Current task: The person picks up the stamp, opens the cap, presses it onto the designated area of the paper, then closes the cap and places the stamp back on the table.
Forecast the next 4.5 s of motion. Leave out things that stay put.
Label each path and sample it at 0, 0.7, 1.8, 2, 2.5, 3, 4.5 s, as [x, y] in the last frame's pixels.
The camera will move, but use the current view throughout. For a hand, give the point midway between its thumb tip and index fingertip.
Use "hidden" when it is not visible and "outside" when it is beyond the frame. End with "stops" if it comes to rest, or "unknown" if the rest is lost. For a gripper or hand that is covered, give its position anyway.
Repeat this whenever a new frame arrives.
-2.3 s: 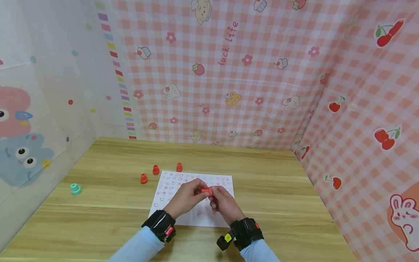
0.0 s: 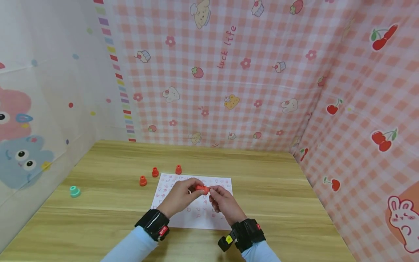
small red stamp: [202, 189] [184, 183] [128, 174] [119, 177] [99, 185] [92, 185] [92, 191]
left hand: [204, 188] [189, 182] [136, 173] [126, 176] [104, 185] [96, 187] [143, 173]
right hand: [207, 188] [211, 186] [218, 194] [219, 197] [221, 199] stops

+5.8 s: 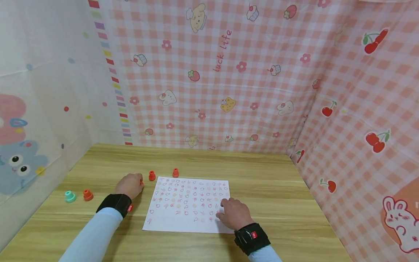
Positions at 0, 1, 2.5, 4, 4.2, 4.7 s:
small red stamp: [141, 183] [149, 183] [182, 191] [200, 200] [200, 201] [193, 194]
red stamp cap: hidden hidden hidden [204, 201] [204, 201] [209, 194]
left hand: [145, 182] [154, 182] [185, 190] [202, 199] [201, 198] [196, 193]
right hand: [218, 207] [218, 206] [212, 194] [202, 195] [203, 195] [208, 191]

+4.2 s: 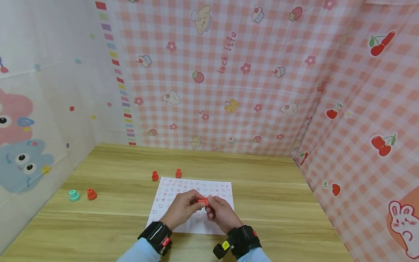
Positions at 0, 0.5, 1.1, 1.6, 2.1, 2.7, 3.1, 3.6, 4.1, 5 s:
small red stamp: [203, 202] [196, 195] [184, 189] [176, 196] [174, 206] [175, 209] stops
red stamp cap: [208, 202] [213, 195] hidden hidden hidden hidden hidden hidden hidden hidden
left hand: [204, 199] [199, 194] [187, 189] [180, 196] [177, 206] stops
right hand: [206, 196] [211, 192] [212, 192] [212, 192] [211, 193] [212, 193] [212, 193] [211, 192] [213, 192] [215, 192]

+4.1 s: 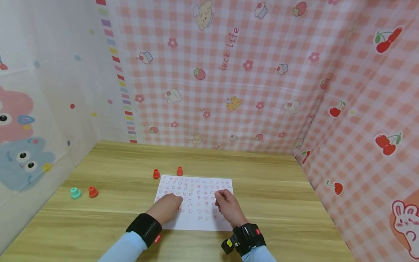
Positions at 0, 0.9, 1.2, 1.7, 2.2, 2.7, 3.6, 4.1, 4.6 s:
small red stamp: [179, 208] [179, 208] [178, 207] [178, 208] [178, 207] [178, 206] [190, 190] [200, 192] [204, 194]
left hand: [179, 203] [180, 204] [180, 205] [181, 204] [180, 205] [179, 204] [193, 189] [202, 191] [205, 193]

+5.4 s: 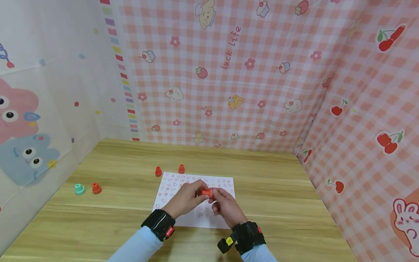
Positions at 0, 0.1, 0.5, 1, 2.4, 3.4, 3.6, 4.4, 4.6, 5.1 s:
small red stamp: [206, 193] [206, 193] [207, 195] [207, 193] [203, 192] [174, 192] [166, 189] [134, 184] [128, 183] [117, 183]
left hand: [208, 192] [208, 193] [209, 194] [209, 192] [204, 191] [179, 190] [171, 188] [139, 184] [132, 183] [122, 185]
right hand: [209, 188] [209, 189] [210, 190] [209, 189] [207, 190] [217, 201] [218, 203] stops

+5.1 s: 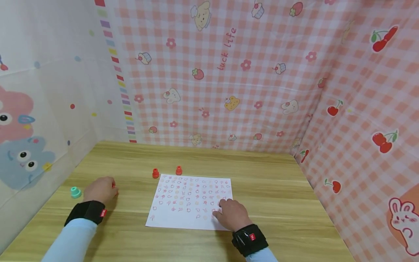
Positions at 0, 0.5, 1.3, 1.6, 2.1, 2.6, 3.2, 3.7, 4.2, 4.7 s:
left hand: [118, 187] [120, 185] [144, 174] [151, 172] [157, 170] [159, 170] [158, 172] stops

